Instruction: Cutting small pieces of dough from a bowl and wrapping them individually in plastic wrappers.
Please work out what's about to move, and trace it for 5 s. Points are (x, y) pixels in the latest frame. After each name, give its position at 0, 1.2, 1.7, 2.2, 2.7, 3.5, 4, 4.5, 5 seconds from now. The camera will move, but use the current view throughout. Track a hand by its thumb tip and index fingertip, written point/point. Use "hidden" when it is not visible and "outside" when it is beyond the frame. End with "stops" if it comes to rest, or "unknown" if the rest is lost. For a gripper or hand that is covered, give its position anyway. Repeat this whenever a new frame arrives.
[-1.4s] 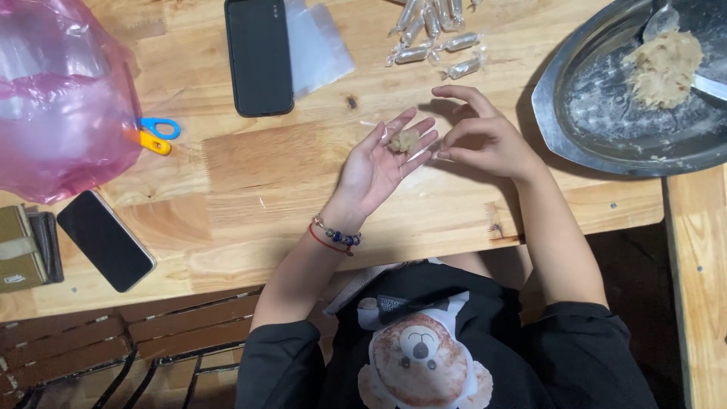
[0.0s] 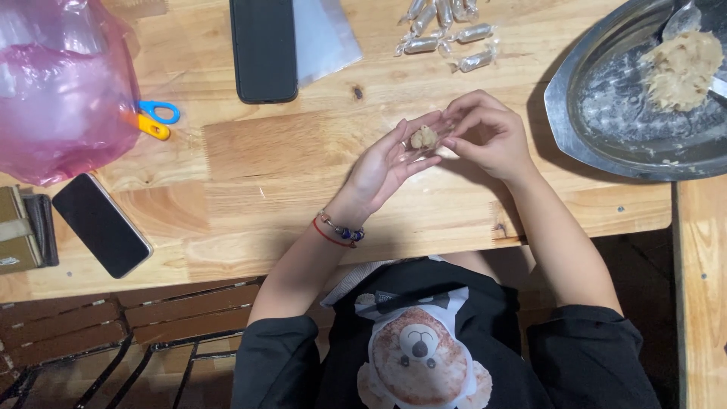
small piece of beige dough: (424, 139) (433, 143) (439, 145) (436, 141) (434, 150) (434, 151) (441, 149) (438, 147) (435, 145)
clear plastic wrapper: (425, 140) (434, 143) (439, 145) (437, 142) (435, 149) (431, 152) (437, 152) (425, 150) (430, 147)
left hand: (404, 118)/(437, 113) (428, 133)/(440, 122) (434, 137)/(437, 125) (430, 134)/(434, 123) (429, 135)/(436, 130) (433, 140)/(439, 135) (435, 141)/(441, 134) (437, 142)/(437, 130) (432, 137)/(436, 133)
right hand: (441, 141)/(451, 135) (441, 131)/(448, 120) (448, 125)/(450, 129) (440, 137)/(443, 120) (438, 133)/(449, 143) (434, 145)/(442, 139) (441, 141)/(449, 140) (435, 137)/(441, 133) (434, 132)/(439, 131)

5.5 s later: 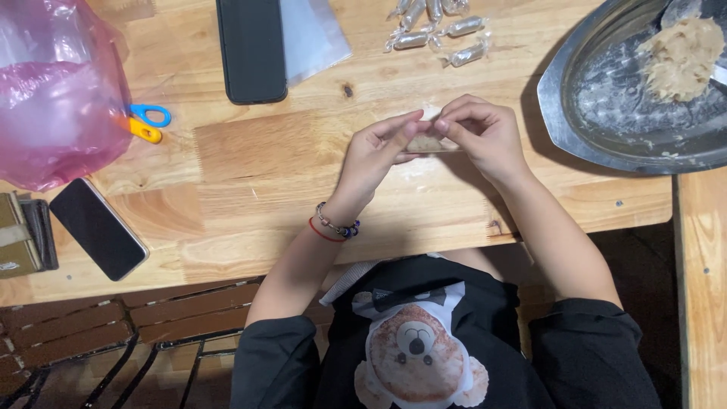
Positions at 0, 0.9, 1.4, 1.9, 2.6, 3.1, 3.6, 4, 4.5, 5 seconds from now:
small piece of beige dough: (424, 142) (424, 139) (425, 136) (430, 130) (425, 139) (423, 143) (422, 140) (422, 141) (421, 135) (426, 127)
left hand: (415, 126)/(421, 113) (420, 132)/(426, 126) (414, 128)/(424, 121) (418, 133)/(422, 115) (419, 134)/(421, 127) (420, 136)/(422, 130) (412, 126)/(418, 127) (416, 132)/(416, 127) (423, 138)/(417, 126) (404, 121)/(412, 118)
right hand: (435, 125)/(436, 125) (432, 128)/(434, 127) (434, 126)/(438, 126) (439, 122)/(442, 120) (431, 129)/(430, 125) (425, 137)/(428, 133) (431, 127)/(427, 124) (428, 131)/(426, 122) (427, 138)/(427, 122) (454, 93)/(432, 97)

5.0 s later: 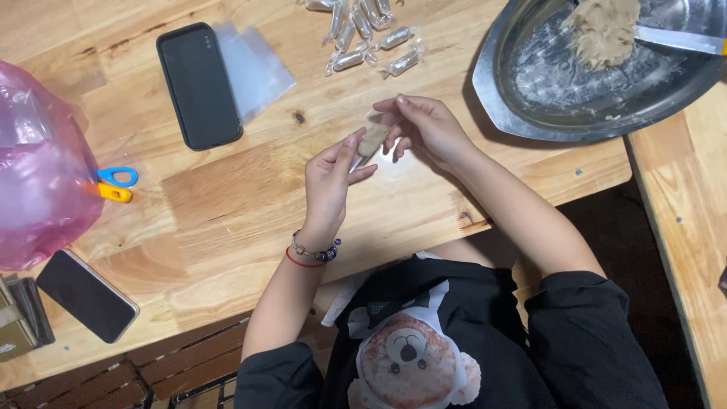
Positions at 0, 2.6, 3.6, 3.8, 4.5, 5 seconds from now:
small piece of beige dough: (373, 140) (497, 74) (572, 47) (572, 47) (572, 47) (567, 40)
clear plastic wrapper: (368, 145) (495, 70) (574, 18) (480, 47) hidden hidden
yellow-handled knife: (702, 43) hidden (678, 123) (684, 110) (651, 114) (623, 123)
left hand: (353, 138)/(362, 133) (466, 56)/(485, 51) (543, 17)/(555, 19) (469, 25)/(495, 22) (370, 118)/(391, 119) (369, 121)/(392, 121)

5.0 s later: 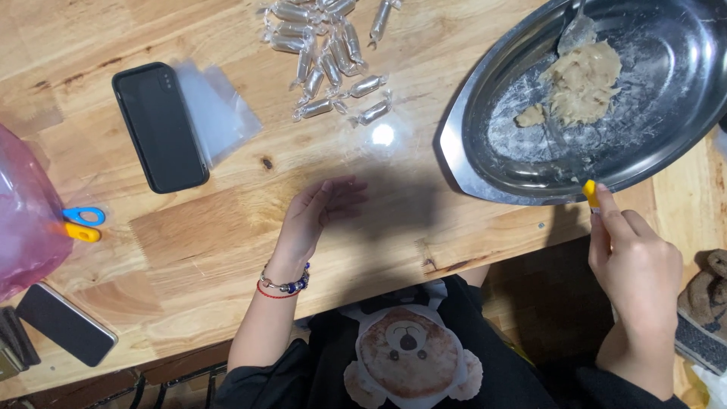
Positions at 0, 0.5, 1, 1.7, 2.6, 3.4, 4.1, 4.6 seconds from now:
small piece of beige dough: (530, 116) (509, 126) (511, 129) (510, 115) (494, 124) (501, 131) (523, 112) (502, 126)
clear plastic wrapper: hidden hidden hidden hidden (383, 183) (421, 157) stops
yellow-handled knife: (586, 182) (573, 183) (569, 186) (592, 178) (563, 181) (572, 184) (587, 179) (571, 187)
left hand: (328, 185)/(353, 180) (327, 186)/(352, 181) (326, 184)/(351, 179) (327, 184)/(352, 180) (367, 184)/(380, 197) (415, 144)/(426, 160) stops
right hand: (602, 215)/(601, 187) (599, 214)/(591, 185) (608, 219)/(579, 192) (616, 210)/(616, 180) (593, 210)/(581, 185) (604, 205)/(586, 182) (618, 207)/(589, 186) (604, 209)/(592, 182)

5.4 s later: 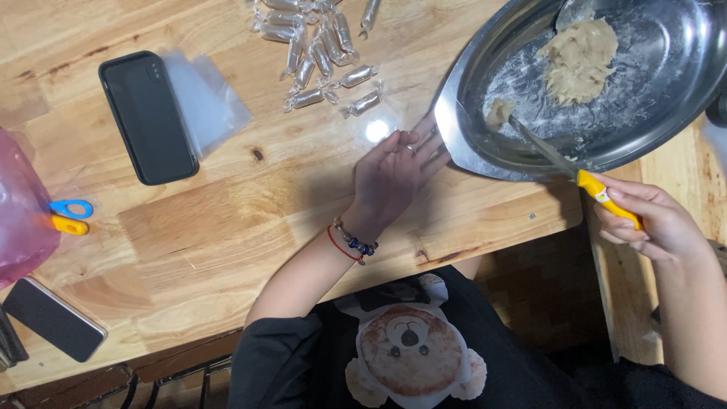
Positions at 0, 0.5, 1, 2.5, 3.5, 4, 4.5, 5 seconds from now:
small piece of beige dough: (499, 112) (490, 132) (492, 145) (492, 145) (490, 149) (490, 149) (489, 147) (482, 137)
yellow-handled knife: (577, 175) (565, 183) (586, 193) (561, 190) (596, 182) (579, 191) (571, 193) (551, 188)
left hand: (401, 130)/(408, 149) (399, 130)/(407, 147) (395, 132)/(407, 146) (414, 144)/(425, 161) (414, 147)/(422, 164) (416, 146)/(425, 163) (416, 147)/(429, 161) (416, 145)/(428, 158)
right hand: (610, 199)/(584, 178) (607, 202)/(593, 173) (631, 218)/(611, 187) (596, 215)/(581, 189) (637, 205)/(614, 173) (620, 219)/(599, 186) (608, 217)/(589, 191) (586, 207)/(562, 191)

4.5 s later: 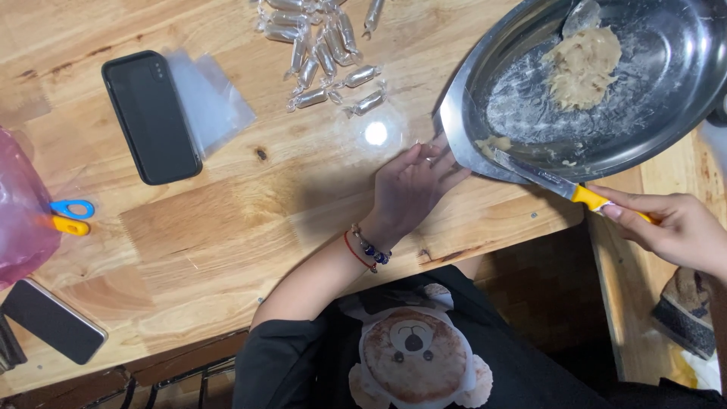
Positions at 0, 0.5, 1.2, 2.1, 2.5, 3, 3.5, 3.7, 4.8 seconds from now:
small piece of beige dough: (494, 145) (487, 136) (493, 132) (505, 116) (551, 86) (485, 137) (490, 127) (526, 104) (501, 145)
yellow-handled knife: (574, 192) (554, 187) (562, 184) (577, 176) (619, 162) (563, 189) (558, 188) (586, 177) (582, 197)
right hand: (611, 215)/(592, 190) (589, 206)/(565, 190) (592, 212)/(582, 185) (611, 197)/(590, 176) (643, 183)/(631, 160) (599, 211)/(585, 188) (587, 210)/(562, 196) (616, 201)/(589, 185) (586, 196)/(571, 174)

